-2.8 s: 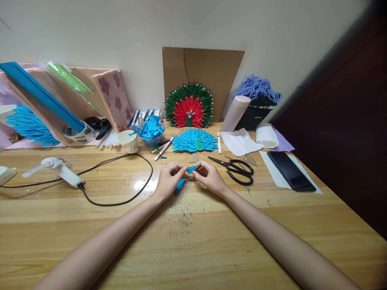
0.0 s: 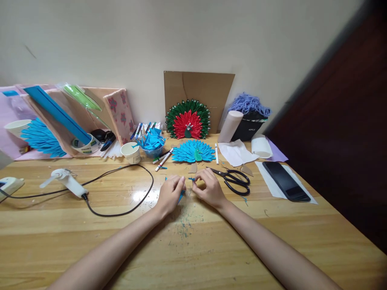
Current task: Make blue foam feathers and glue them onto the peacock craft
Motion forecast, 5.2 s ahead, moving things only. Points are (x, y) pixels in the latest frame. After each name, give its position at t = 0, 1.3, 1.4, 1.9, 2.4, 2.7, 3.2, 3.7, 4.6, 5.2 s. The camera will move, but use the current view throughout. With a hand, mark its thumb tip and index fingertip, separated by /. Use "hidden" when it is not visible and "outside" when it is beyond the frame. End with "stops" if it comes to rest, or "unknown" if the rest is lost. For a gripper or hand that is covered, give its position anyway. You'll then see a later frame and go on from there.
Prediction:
folded blue foam feather: (192, 179) (186, 168) (187, 169) (153, 188) (37, 206) (38, 203) (45, 204) (46, 205) (45, 205) (42, 205)
white hot glue gun: (68, 180) (68, 180) (68, 180) (68, 180) (70, 186) (72, 181) (71, 199) stops
left hand: (185, 177)/(186, 191) (180, 179)/(182, 187) (179, 177)/(181, 183) (150, 188)/(152, 190) (26, 209)/(38, 210) (28, 207)/(39, 207) (34, 207)/(42, 206) (34, 208)/(43, 207) (34, 208)/(41, 207) (31, 208)/(39, 206)
right hand: (196, 182)/(195, 183) (190, 167)/(192, 168) (189, 167)/(192, 168) (153, 187)/(157, 182) (70, 197)/(79, 186) (68, 194)/(73, 195) (70, 212)/(75, 213) (69, 211)/(76, 213) stops

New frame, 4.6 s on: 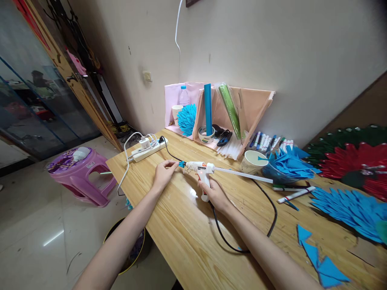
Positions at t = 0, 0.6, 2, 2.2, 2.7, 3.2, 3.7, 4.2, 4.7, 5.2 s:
folded blue foam feather: (182, 164) (181, 163) (181, 164) (180, 164) (182, 168) (287, 205) (333, 217) (339, 225) stops
white hot glue gun: (203, 172) (202, 174) (204, 173) (204, 172) (197, 159) stops
left hand: (179, 163)/(179, 164) (178, 162)/(178, 162) (179, 163)/(178, 163) (178, 162)/(178, 162) (180, 165)/(179, 167) (288, 200)/(278, 201) (332, 214)/(321, 213) (338, 220)/(327, 219) stops
right hand: (199, 181)/(200, 187) (199, 183)/(198, 187) (199, 181)/(197, 184) (200, 181)/(198, 183) (195, 169)/(196, 165) (326, 230)/(320, 220) (353, 237)/(353, 224) (351, 238)/(349, 225) (355, 239)/(349, 229) (354, 238)/(347, 231)

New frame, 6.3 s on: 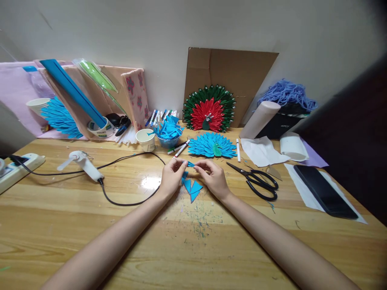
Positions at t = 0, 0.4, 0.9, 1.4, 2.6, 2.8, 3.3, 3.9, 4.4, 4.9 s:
folded blue foam feather: (190, 164) (191, 166) (191, 165) (192, 165) (191, 166) (191, 165) (190, 165) (190, 164) (183, 159) (175, 164)
left hand: (188, 163)/(187, 164) (190, 163)/(189, 165) (190, 163)/(189, 164) (190, 163)/(189, 165) (189, 162)/(186, 170) (187, 162)/(185, 170) (187, 162)/(185, 170) (181, 163)/(181, 157) (178, 159)/(177, 160) (176, 162)/(170, 166)
right hand: (196, 167)/(195, 166) (196, 168)/(194, 168) (197, 167)/(195, 165) (196, 167)/(194, 166) (198, 167)/(196, 168) (198, 167)/(195, 168) (197, 167)/(195, 168) (197, 165)/(196, 166) (198, 164)/(195, 165) (188, 175)/(185, 176)

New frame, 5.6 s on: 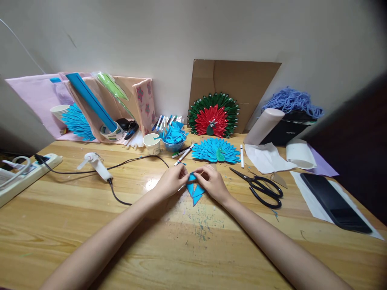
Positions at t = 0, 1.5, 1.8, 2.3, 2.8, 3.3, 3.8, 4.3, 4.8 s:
left hand: (190, 175)/(188, 177) (193, 174)/(192, 176) (193, 173)/(193, 176) (195, 174)/(193, 175) (193, 173)/(194, 172) (194, 173)/(194, 170) (192, 172)/(193, 171) stops

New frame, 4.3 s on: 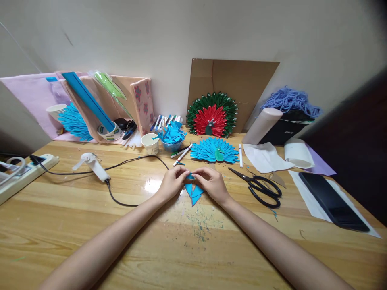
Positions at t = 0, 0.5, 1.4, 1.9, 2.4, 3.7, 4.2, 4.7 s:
left hand: (190, 171)/(190, 174) (190, 172)/(191, 173) (190, 173)/(192, 174) (188, 175)/(188, 175) (189, 174)/(190, 175) (191, 176)/(191, 182) (190, 174)/(189, 180) (190, 172)/(190, 178)

